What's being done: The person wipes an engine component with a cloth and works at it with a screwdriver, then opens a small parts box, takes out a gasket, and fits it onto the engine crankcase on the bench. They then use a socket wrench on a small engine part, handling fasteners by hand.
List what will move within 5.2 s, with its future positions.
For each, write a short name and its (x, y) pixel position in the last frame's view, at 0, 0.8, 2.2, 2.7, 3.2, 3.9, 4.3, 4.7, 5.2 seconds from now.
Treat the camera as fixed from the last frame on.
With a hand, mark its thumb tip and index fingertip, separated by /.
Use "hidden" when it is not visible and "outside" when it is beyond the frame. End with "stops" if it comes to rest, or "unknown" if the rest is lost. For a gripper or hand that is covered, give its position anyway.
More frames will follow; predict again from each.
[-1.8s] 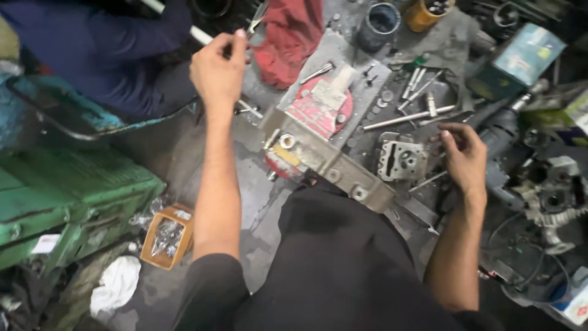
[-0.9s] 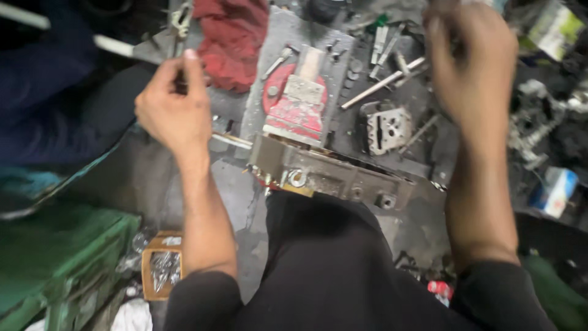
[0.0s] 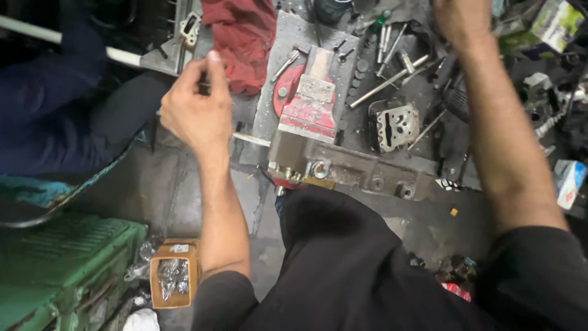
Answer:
grey cloth: hidden hidden (350, 136) (347, 140) (326, 154) outside outside outside outside
left hand: (213, 55)/(214, 66) (219, 56)/(213, 67) (219, 56)/(217, 68) (219, 56)/(221, 67) (217, 57)/(216, 67) (212, 56)/(204, 62) (202, 54)/(197, 64) (226, 33)/(231, 38) (479, 183)/(487, 181)

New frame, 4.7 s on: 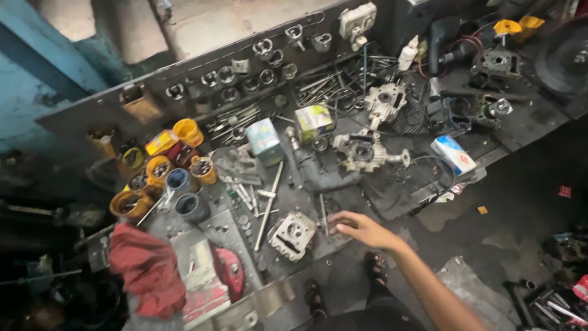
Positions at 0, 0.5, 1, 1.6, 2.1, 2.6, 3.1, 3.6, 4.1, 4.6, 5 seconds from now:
blue and white parts box: (453, 155) (453, 155) (453, 155) (474, 155) (436, 203) (428, 205) (401, 222) (417, 212) (414, 216) (412, 218) (411, 223)
small wooden stick: hidden hidden hidden hidden (442, 199) (433, 201) (431, 205) (429, 209) (423, 206) (425, 211) (430, 218)
left hand: (127, 294)/(136, 291) (306, 258)/(314, 250) (438, 204)/(435, 202) (441, 212)/(436, 205) (393, 193)/(396, 187) (378, 206)/(386, 194) (369, 219)/(381, 200) (378, 203)/(401, 191) (374, 209)/(397, 200) (372, 211)/(397, 201) (370, 219)/(395, 209)
right hand: (338, 228)/(328, 221) (392, 229)/(384, 229) (454, 185)/(469, 176) (477, 182)/(504, 165) (469, 224)/(475, 175) (468, 227)/(471, 176) (456, 229)/(443, 193) (441, 207)/(431, 200) (429, 205)/(427, 200) (435, 214)/(432, 205) (436, 217)/(435, 213)

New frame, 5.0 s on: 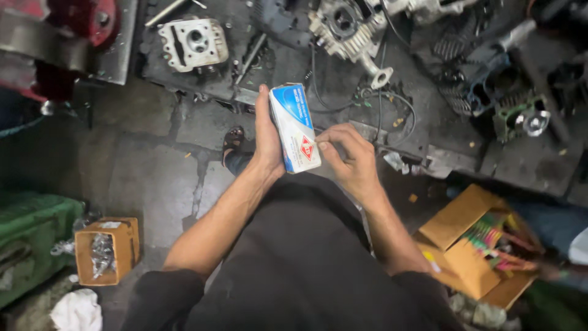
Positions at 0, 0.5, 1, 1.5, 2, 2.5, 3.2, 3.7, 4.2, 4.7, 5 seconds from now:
blue and white parts box: (294, 128) (219, 145) (43, 161) outside outside outside outside outside outside outside outside
small wooden stick: (314, 139) (259, 108) (14, 0) outside outside outside outside outside outside outside outside
left hand: (261, 88)/(298, 104) (165, 118)/(212, 114) outside/(25, 124) outside outside outside outside outside outside outside outside
right hand: (322, 144)/(323, 138) (270, 108)/(268, 99) outside outside outside outside outside outside outside outside outside

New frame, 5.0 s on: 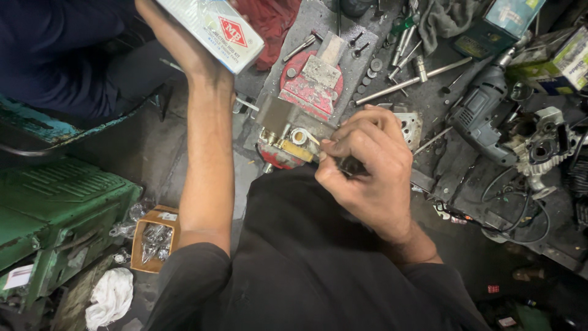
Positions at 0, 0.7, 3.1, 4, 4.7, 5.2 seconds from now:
blue and white parts box: (211, 28) (212, 26) hidden (229, 33) stops
small wooden stick: (311, 138) (314, 143) (303, 147) (310, 148) (315, 146) (319, 142)
right hand: (325, 154)/(335, 152) (329, 152)/(338, 154) (319, 153)/(325, 150) (328, 152)/(335, 149) (332, 146)/(335, 141) (335, 144)/(338, 139)

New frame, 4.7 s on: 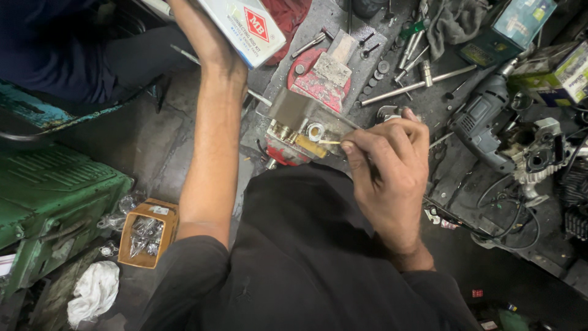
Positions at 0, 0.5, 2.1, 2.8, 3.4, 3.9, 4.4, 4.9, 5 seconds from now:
blue and white parts box: (243, 24) (243, 24) hidden (263, 177) (274, 180) (266, 199) (219, 228) (233, 240) (235, 247)
small wooden stick: (329, 142) (333, 138) (422, 171) (313, 170) (299, 175) (291, 187) (273, 184) hidden hidden
right hand: (346, 143)/(350, 138) (348, 141)/(353, 136) (446, 160)/(456, 153) (328, 179)/(337, 172) (313, 184)/(319, 181) (301, 190)/(305, 193) (283, 192)/(281, 192) (303, 165)/(327, 155) (297, 175)/(324, 156)

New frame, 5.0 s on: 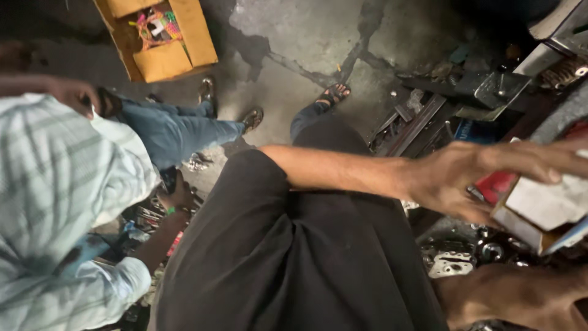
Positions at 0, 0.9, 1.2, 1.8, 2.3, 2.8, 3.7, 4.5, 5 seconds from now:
blue and white parts box: (547, 207) (532, 288) (510, 258) (482, 239) (484, 238) (487, 237) (491, 228) (507, 171) (534, 175)
small wooden stick: hidden hidden hidden (514, 252) (502, 250) (495, 245) (535, 328) outside outside
left hand: (488, 231)/(545, 177) (459, 300)/(494, 273) (436, 282)/(464, 247) (436, 257)/(456, 242) (432, 262)/(455, 243) (438, 262)/(461, 240) (445, 247)/(468, 222) (469, 199)/(487, 149) (493, 201)/(528, 151)
right hand: outside/(584, 271) (550, 298)/(574, 317) (504, 276)/(519, 285) (500, 262)/(524, 272) (493, 262)/(515, 267) (489, 257)/(509, 264) outside outside outside

